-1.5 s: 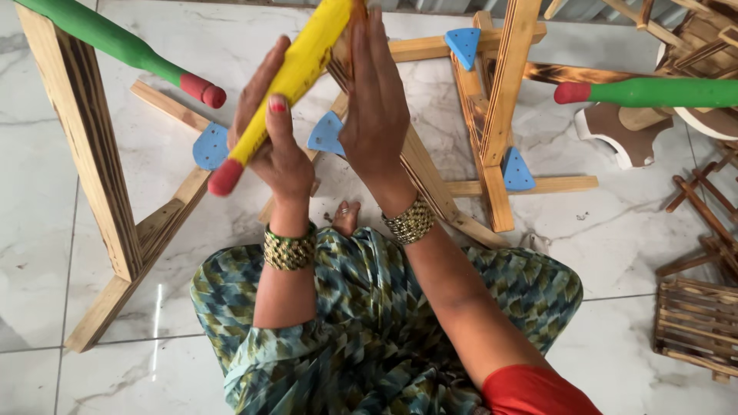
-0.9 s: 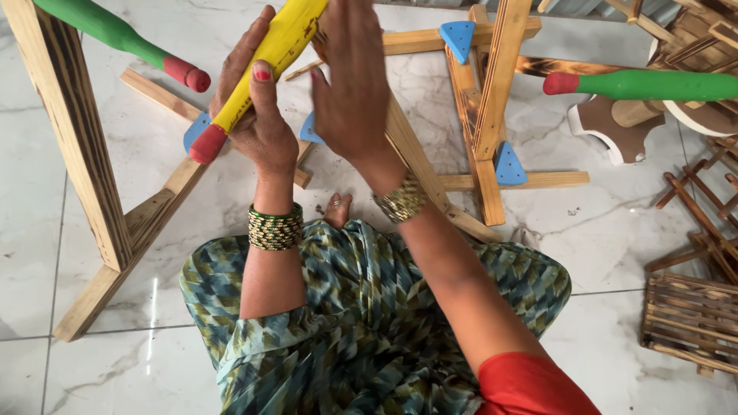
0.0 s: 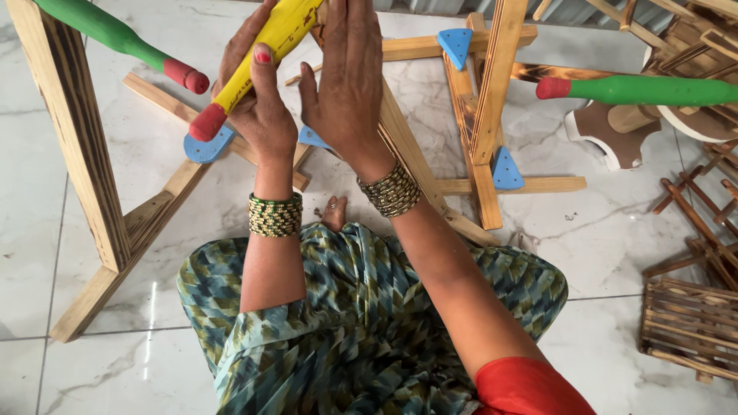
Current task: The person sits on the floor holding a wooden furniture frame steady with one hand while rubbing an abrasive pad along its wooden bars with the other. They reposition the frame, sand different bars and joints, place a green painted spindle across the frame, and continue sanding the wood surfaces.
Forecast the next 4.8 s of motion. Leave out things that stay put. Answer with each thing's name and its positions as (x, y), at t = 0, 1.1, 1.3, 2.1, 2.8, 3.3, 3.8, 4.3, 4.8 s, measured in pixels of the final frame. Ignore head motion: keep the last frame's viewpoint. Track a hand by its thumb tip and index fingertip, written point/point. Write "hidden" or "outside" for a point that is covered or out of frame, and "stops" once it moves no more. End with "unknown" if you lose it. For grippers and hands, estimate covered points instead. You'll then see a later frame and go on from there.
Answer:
wooden walker frame with yellow handle: (392, 121) (356, 126) (313, 77) (367, 186) (371, 125) (357, 108) (370, 122) (342, 100) (371, 119)
small orange-brown abrasive pad: hidden hidden hidden (347, 68) (412, 173) (368, 94) (401, 154) (339, 72) (394, 133)
left hand: (261, 48)/(262, 16) (273, 98)/(276, 63) (279, 93)/(284, 59) (288, 92)/(287, 65) (291, 103)/(293, 73) stops

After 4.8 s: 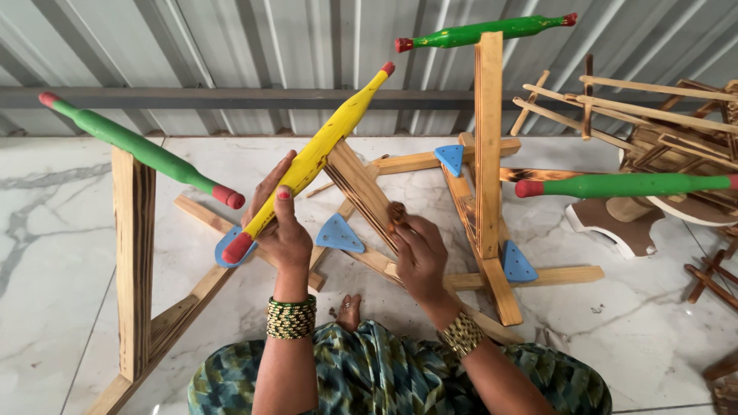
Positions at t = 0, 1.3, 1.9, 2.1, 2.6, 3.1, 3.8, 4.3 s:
wooden walker frame with yellow handle: (367, 196) (358, 194) (356, 195) (342, 181) (373, 211) (365, 199) (351, 184) (362, 191)
small orange-brown abrasive pad: (395, 213) hidden hidden hidden (422, 258) (396, 219) (346, 146) (374, 173)
left hand: (282, 184)/(286, 158) (281, 195)/(285, 168) (281, 191)/(284, 164) (283, 188)/(287, 163) (283, 193)/(287, 166) (287, 185)/(288, 160) (289, 171)/(293, 151) (297, 165)/(296, 153)
right hand: (396, 231)/(396, 223) (375, 185)/(372, 178) (379, 207)/(379, 190) (359, 194)/(352, 174) (428, 266)/(425, 261) (391, 223)/(382, 211) (365, 167)/(362, 159) (380, 189)/(378, 181)

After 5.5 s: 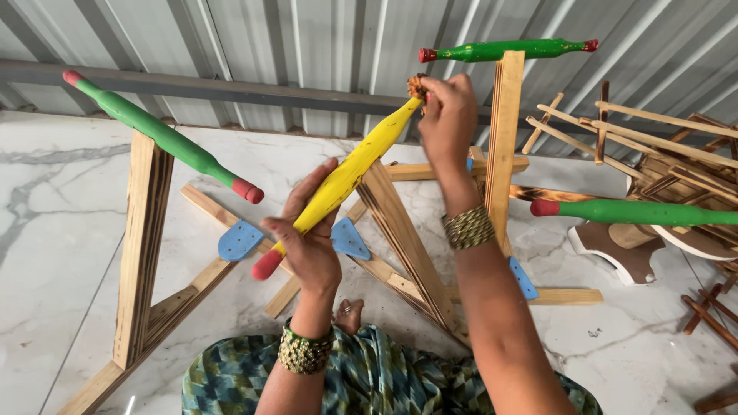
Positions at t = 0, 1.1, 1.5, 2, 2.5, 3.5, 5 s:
wooden walker frame with yellow handle: (398, 231) (392, 226) (400, 228) (410, 232) (398, 208) (339, 209) (351, 239)
small orange-brown abrasive pad: (417, 88) (414, 100) (391, 190) (457, 310) (433, 268) (382, 177) (393, 222)
left hand: (262, 222)/(321, 167) (265, 226)/(318, 176) (276, 218)/(323, 171) (392, 215)/(404, 222) (377, 180)/(388, 186) (273, 166)/(338, 163) (334, 226)/(367, 210)
right hand: (423, 98)/(409, 82) (434, 88)/(418, 86) (399, 177)/(391, 173) (456, 296)/(452, 296) (433, 280)/(432, 270) (387, 184)/(382, 175) (401, 228)/(393, 218)

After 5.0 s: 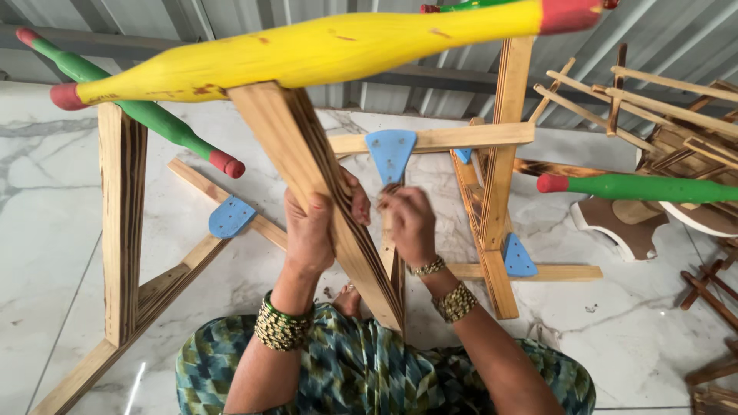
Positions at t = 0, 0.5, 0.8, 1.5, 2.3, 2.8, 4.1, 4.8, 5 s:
wooden walker frame with yellow handle: (334, 213) (333, 196) (334, 193) (342, 197) (343, 214) (340, 219) (358, 226) (383, 219) (375, 225)
small orange-brown abrasive pad: (387, 194) (378, 164) (398, 152) (460, 127) (406, 168) hidden (395, 224) (418, 222) (422, 179)
left hand: (312, 199)/(354, 180) (326, 191)/(362, 182) (328, 193)/(364, 183) (337, 193)/(368, 184) (315, 195)/(349, 184) (312, 196)/(343, 183) (334, 201)/(362, 185) (360, 202)/(389, 189) (352, 204)/(384, 190)
right hand: (397, 200)/(387, 190) (387, 169)/(377, 168) (406, 161)/(396, 159) (461, 130)/(457, 124) (406, 173)/(401, 160) (400, 264)/(394, 257) (403, 235)/(401, 229) (417, 212)/(408, 212) (422, 181)/(420, 166)

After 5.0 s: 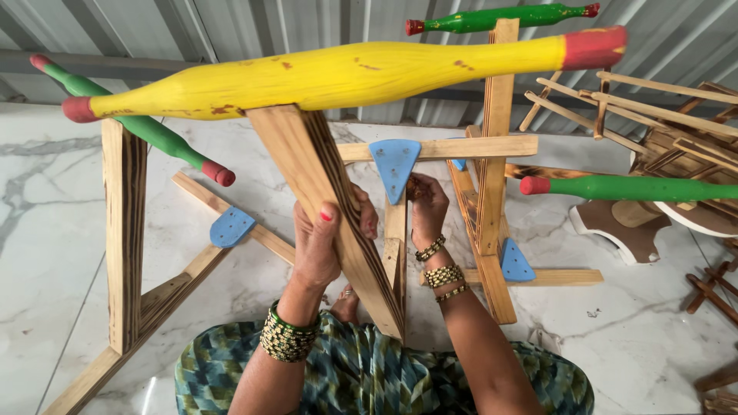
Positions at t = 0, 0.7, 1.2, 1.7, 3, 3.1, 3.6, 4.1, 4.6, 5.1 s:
wooden walker frame with yellow handle: (341, 225) (341, 203) (328, 168) (342, 135) (408, 133) (405, 126) (423, 117) stops
wooden walker frame with green handle: (125, 236) (125, 236) (125, 236) (125, 236) (125, 236) (126, 225) (205, 189) (282, 188) (319, 213) (319, 209)
small orange-brown abrasive pad: (412, 187) (387, 310) hidden hidden hidden (468, 242) (475, 234) (476, 233) (477, 234) (391, 161)
left hand: (326, 207)/(362, 195) (323, 156)/(341, 157) (316, 94)/(321, 99) (350, 115)/(320, 99) (160, 137)/(167, 124) (176, 126)/(172, 119) (286, 167)/(279, 145) (372, 179)/(366, 156) (428, 254)/(423, 229) (436, 262)/(442, 252)
right hand: (411, 188)/(409, 174) (372, 331)/(387, 292) (358, 285)/(359, 251) (398, 244)/(401, 228) (439, 239)/(461, 232) (452, 239)/(464, 233) (478, 236)/(473, 227) (479, 238)/(479, 226) (478, 244)/(464, 224) (401, 149)/(385, 146)

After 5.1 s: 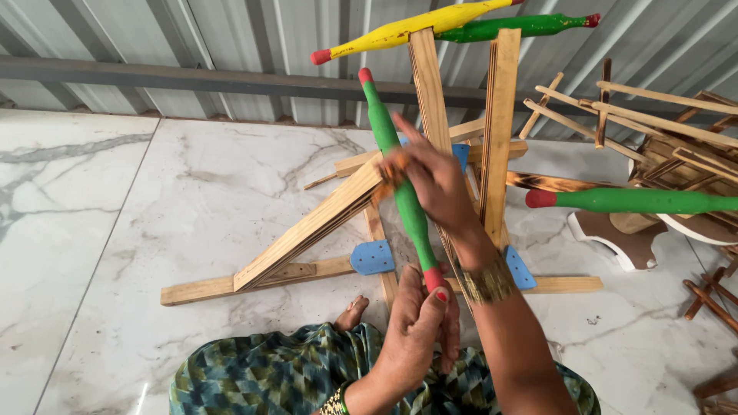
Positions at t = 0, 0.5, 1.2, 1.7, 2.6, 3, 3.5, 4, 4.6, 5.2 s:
wooden walker frame with green handle: (311, 228) (313, 224) (310, 226) (309, 223) (309, 223) (309, 223) (297, 231) (277, 233) (281, 231) (305, 230)
small orange-brown abrasive pad: (390, 175) (410, 257) (389, 171) (397, 226) (366, 98) (407, 217) (359, 92) (377, 180) (344, 89) (410, 298)
left hand: (440, 286)/(446, 273) (432, 289)/(437, 289) (435, 288)/(440, 281) (450, 319)/(446, 329) (415, 280)/(439, 276) (412, 273)/(440, 249) (367, 150)/(363, 125) (359, 145)/(366, 130) (357, 151)/(362, 162) (366, 155)/(374, 167)
right hand: (400, 162)/(383, 158) (427, 264)/(412, 251) (404, 174)/(394, 158) (416, 231)/(407, 224) (365, 99)/(365, 92) (417, 215)/(409, 205) (368, 88)/(358, 84) (398, 185)/(390, 183) (352, 79)/(338, 73) (433, 303)/(426, 291)

